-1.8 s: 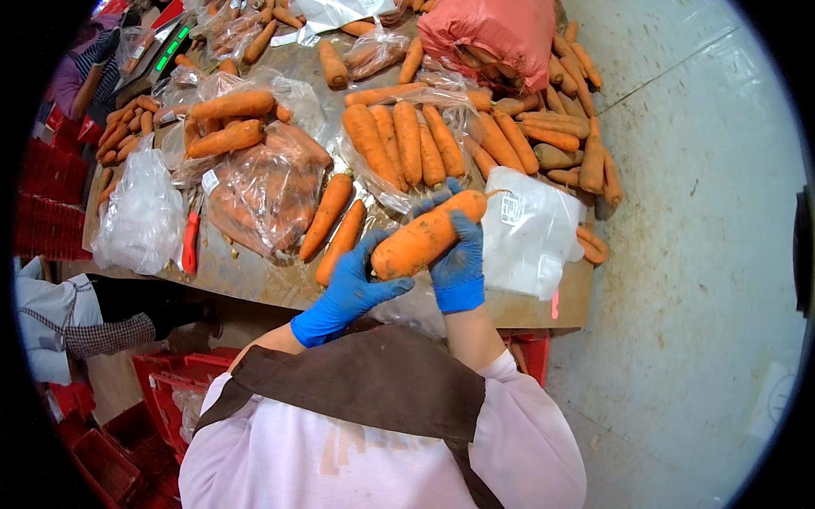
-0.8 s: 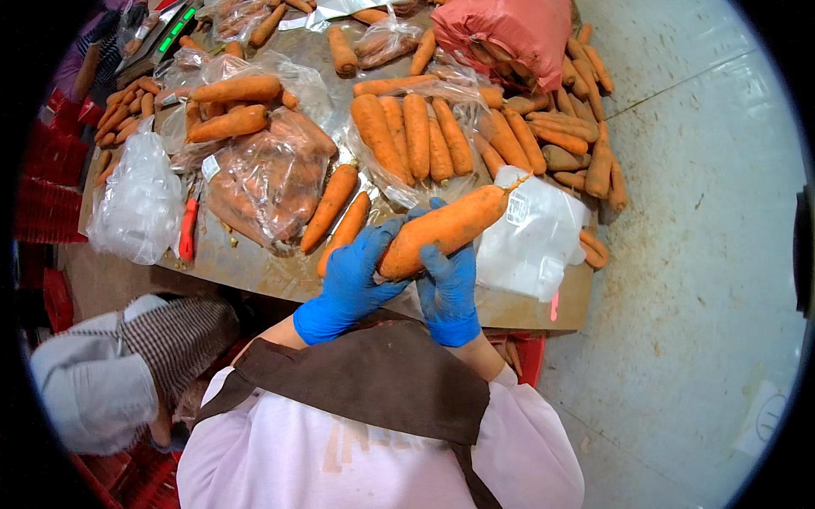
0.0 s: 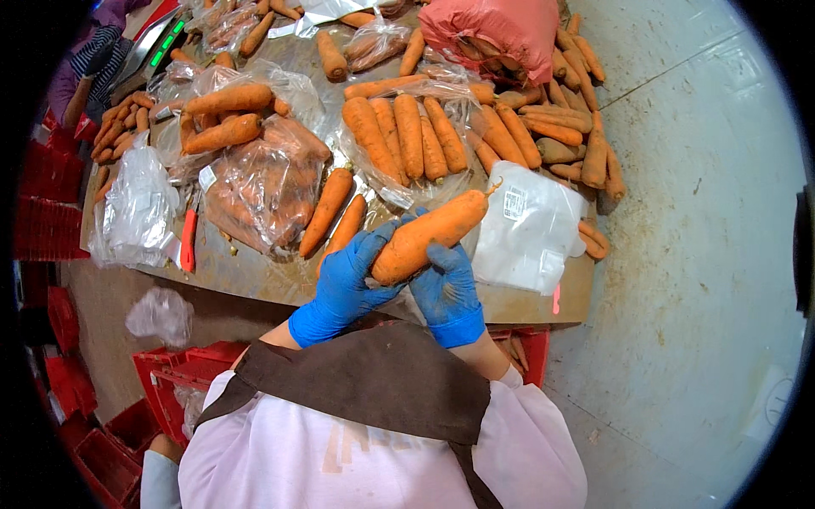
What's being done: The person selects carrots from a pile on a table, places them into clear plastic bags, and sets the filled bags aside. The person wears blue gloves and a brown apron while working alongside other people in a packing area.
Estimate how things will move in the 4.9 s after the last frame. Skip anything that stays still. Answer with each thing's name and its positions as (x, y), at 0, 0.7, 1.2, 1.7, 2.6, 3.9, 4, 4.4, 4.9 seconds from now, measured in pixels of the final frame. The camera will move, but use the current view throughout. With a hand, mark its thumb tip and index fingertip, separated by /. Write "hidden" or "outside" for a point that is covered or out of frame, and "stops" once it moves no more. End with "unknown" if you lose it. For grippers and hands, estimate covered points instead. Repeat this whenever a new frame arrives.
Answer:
thick carrot with dark smudges: (429, 238) (435, 241) (523, 351) hidden hidden hidden hidden hidden hidden
large carrot with pale stem stub: (409, 136) (409, 136) (409, 136) (409, 136) (409, 136) (403, 217) (405, 220) (406, 214) (404, 226)
clear plastic bag: (402, 305) (402, 305) (402, 305) (402, 305) (375, 283) (379, 293) stops
left hand: (403, 276)/(393, 224) (401, 280)/(403, 229) (414, 248)/(428, 237) (452, 258)/(455, 245) (329, 288)/(323, 274) (381, 276)/(368, 248) (381, 280)/(366, 250) (371, 282)/(368, 251) (370, 280)/(360, 243)
right hand: (435, 246)/(424, 211) (437, 253)/(437, 218) (530, 356)/(526, 334) (537, 334)/(533, 320) (410, 263)/(404, 246) (418, 206)/(424, 164) (421, 209)/(427, 162) (408, 225)/(403, 169) (428, 224)/(428, 162)

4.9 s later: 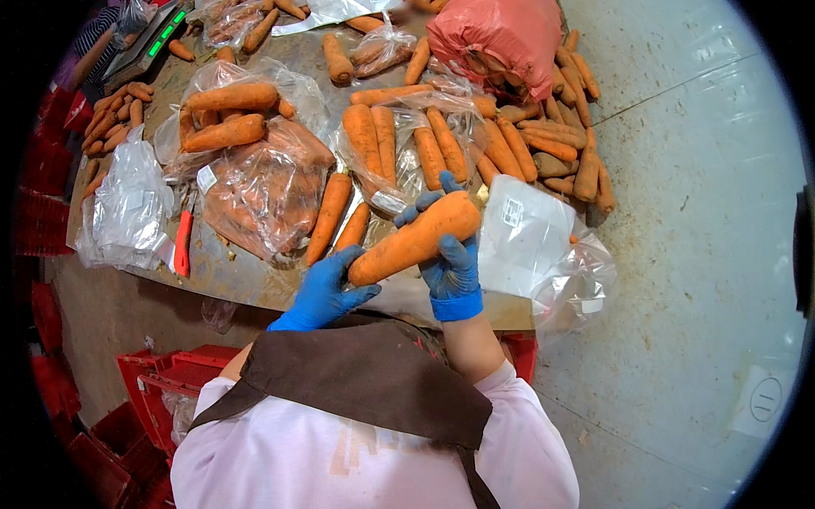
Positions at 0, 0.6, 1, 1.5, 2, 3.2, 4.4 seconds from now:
large carrot with pale stem stub: (416, 238) (410, 233) (484, 232) (397, 256) (389, 256) (404, 262) (413, 284)
stout orange carrot: (430, 157) (430, 157) (430, 157) (430, 157) (430, 157) (434, 183) (424, 251)
clear plastic bag: (404, 298) (404, 298) (392, 279) (400, 260) (401, 249) (395, 266) (411, 296)
left hand: (379, 289)/(368, 252) (384, 292)/(369, 249) (334, 263)/(333, 252) (359, 209)/(370, 218) (315, 195)/(321, 188) (340, 286)/(350, 277) (382, 280)/(394, 266)
right hand: (449, 239)/(443, 177) (413, 240)/(399, 202) (484, 240)/(485, 204) (386, 275)/(397, 234) (400, 251)/(406, 238) (452, 204)/(426, 199) (489, 194)/(474, 192)

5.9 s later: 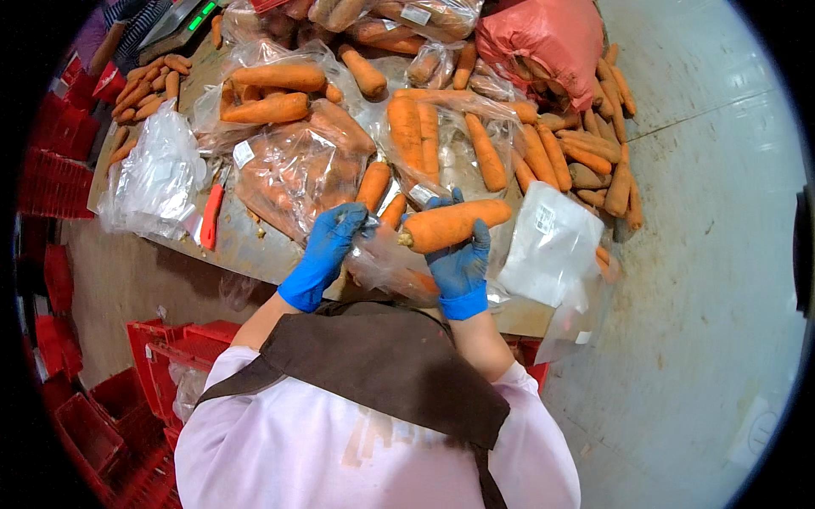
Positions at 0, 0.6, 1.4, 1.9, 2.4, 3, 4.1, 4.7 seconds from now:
large carrot with pale stem stub: (410, 282) (413, 286) (439, 281) (440, 282) (441, 284) hidden hidden (442, 283)
stout orange carrot: (453, 224) (420, 263) (439, 253) hidden hidden hidden hidden (410, 252)
long tapered carrot with thin root: (485, 153) (485, 153) (474, 166) (459, 202) (447, 219) (451, 225) (433, 217) (513, 249)
clear plastic bag: (392, 267) (402, 270) (420, 266) (410, 288) (410, 288) (410, 288) (410, 288) (412, 273)
left hand: (359, 210)/(370, 216) (370, 224)/(382, 233) (369, 235)/(379, 248) (439, 256)/(435, 203) (410, 251)/(416, 233) (405, 241)/(430, 248) (406, 267)/(409, 242) (385, 285)/(386, 251)
right hand: (481, 220)/(455, 191) (424, 274)/(422, 252) (492, 192)/(477, 187) (442, 229)/(441, 211) (489, 178)/(476, 166) (455, 214)/(437, 199) (443, 210)/(419, 200) (508, 264)/(505, 226)

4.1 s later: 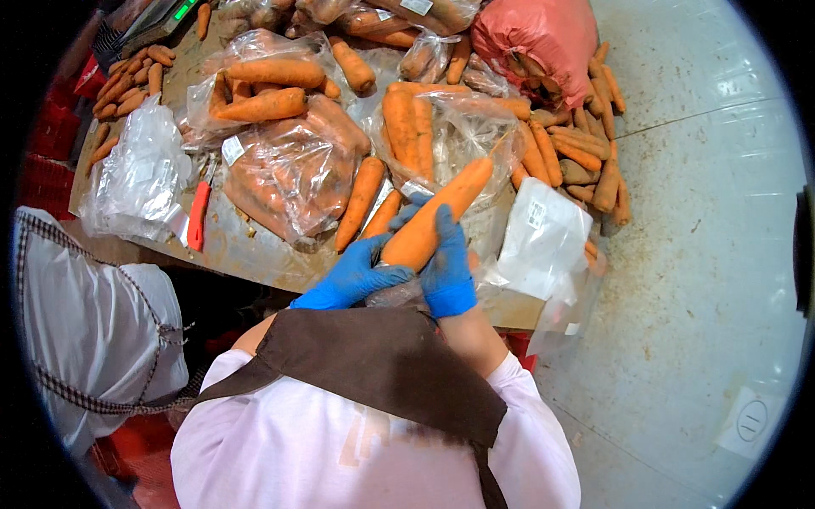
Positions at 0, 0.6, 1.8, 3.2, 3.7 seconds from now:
long tapered carrot with thin root: (436, 218) (516, 250) hidden hidden hidden
slightly curved orange carrot: (381, 216) (381, 216) (379, 241) (453, 222) (442, 217)
clear plastic bag: (401, 293) (413, 273) (426, 286) (410, 295) (410, 295)
left hand: (408, 268)/(408, 241) (386, 286)/(386, 251) (406, 293)/(411, 286) (428, 265)/(417, 220) (420, 269)/(407, 221)
right hand: (446, 211)/(418, 199) (510, 264)/(505, 226) (399, 242)/(394, 223) (432, 238)/(428, 211) (478, 208)/(437, 184)

